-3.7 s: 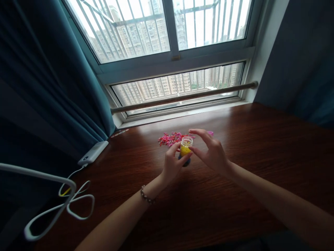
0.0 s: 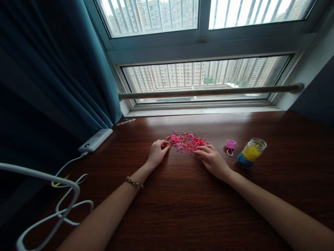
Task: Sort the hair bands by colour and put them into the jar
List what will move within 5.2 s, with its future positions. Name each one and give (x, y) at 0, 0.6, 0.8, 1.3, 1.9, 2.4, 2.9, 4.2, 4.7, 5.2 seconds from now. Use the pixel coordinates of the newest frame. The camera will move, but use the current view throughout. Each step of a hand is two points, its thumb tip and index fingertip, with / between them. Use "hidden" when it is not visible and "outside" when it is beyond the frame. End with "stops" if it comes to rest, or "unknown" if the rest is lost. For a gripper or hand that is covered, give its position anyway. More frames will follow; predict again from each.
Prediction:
magenta hair band: hidden hidden hidden hidden hidden (183, 153) (190, 184) stops
pale pink hair band: hidden hidden hidden hidden hidden hidden hidden hidden (173, 147) (189, 173)
left hand: (169, 147)/(169, 145) (167, 146)/(173, 145) (168, 147)/(170, 146) (168, 146)/(168, 143) (168, 143)/(167, 140) (181, 154)/(181, 153) (168, 147)/(167, 149) (176, 153)/(176, 152) (174, 147)/(171, 146) (187, 164)/(187, 163)
right hand: (201, 156)/(193, 154) (198, 161)/(190, 155) (200, 156)/(194, 150) (191, 166)/(185, 157) (203, 149)/(198, 150) (203, 151)/(198, 155) (199, 155)/(194, 155) unknown

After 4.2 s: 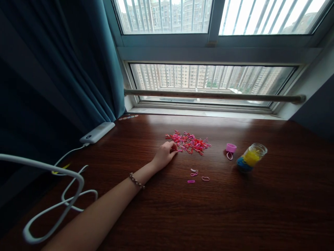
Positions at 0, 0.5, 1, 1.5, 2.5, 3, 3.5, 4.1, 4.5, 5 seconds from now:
pale pink hair band: hidden (174, 146) (188, 172) stops
magenta hair band: hidden hidden hidden hidden (197, 157) (198, 156) (194, 184) stops
magenta hair band: hidden hidden hidden hidden hidden (192, 169) (189, 182) stops
left hand: (177, 151)/(177, 151) (175, 145)/(172, 144) (187, 163)/(187, 162) (179, 153)/(181, 154) (178, 149)/(180, 149) (192, 170)/(193, 169) (180, 153)/(185, 148) (185, 158)/(186, 159) (182, 155)/(186, 154) (173, 147)/(178, 144)

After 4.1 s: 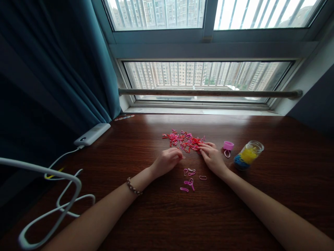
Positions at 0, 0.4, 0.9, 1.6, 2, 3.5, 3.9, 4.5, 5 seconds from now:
left hand: (181, 158)/(183, 159) (179, 156)/(183, 154) (170, 147)/(174, 144) (171, 148)/(176, 145) (169, 143)/(170, 142) (165, 141)/(168, 137) (162, 141)/(167, 138) (163, 140)/(162, 140) (163, 139)/(166, 137)
right hand: (201, 150)/(196, 148) (205, 147)/(199, 146) (205, 146)/(202, 145) (206, 145)/(202, 145) (192, 172)/(187, 171) (205, 147)/(200, 144) (202, 145)/(199, 141) (206, 144)/(205, 142) (206, 144)/(205, 142)

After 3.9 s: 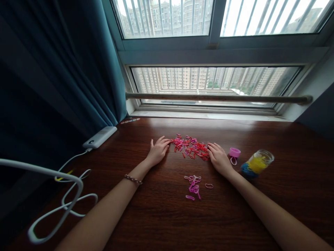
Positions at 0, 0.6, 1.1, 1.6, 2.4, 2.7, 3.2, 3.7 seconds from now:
pale pink hair band: hidden hidden hidden (169, 145) (195, 197) stops
pale pink hair band: hidden (211, 151) (210, 152) (211, 152) (211, 157) (198, 170) hidden hidden
left hand: (168, 146)/(173, 142) (169, 145)/(168, 145) (169, 144)/(171, 142) (170, 145)/(170, 141) (196, 178)/(196, 183) (182, 157)/(186, 152) (179, 154)/(184, 151) (176, 151)/(176, 150)
right hand: (208, 151)/(205, 147) (213, 151)/(211, 148) (212, 150)/(212, 148) (212, 150)/(211, 148) (211, 153)/(210, 153) (199, 170)/(198, 172) (214, 153)/(208, 151) (214, 152)/(211, 150)

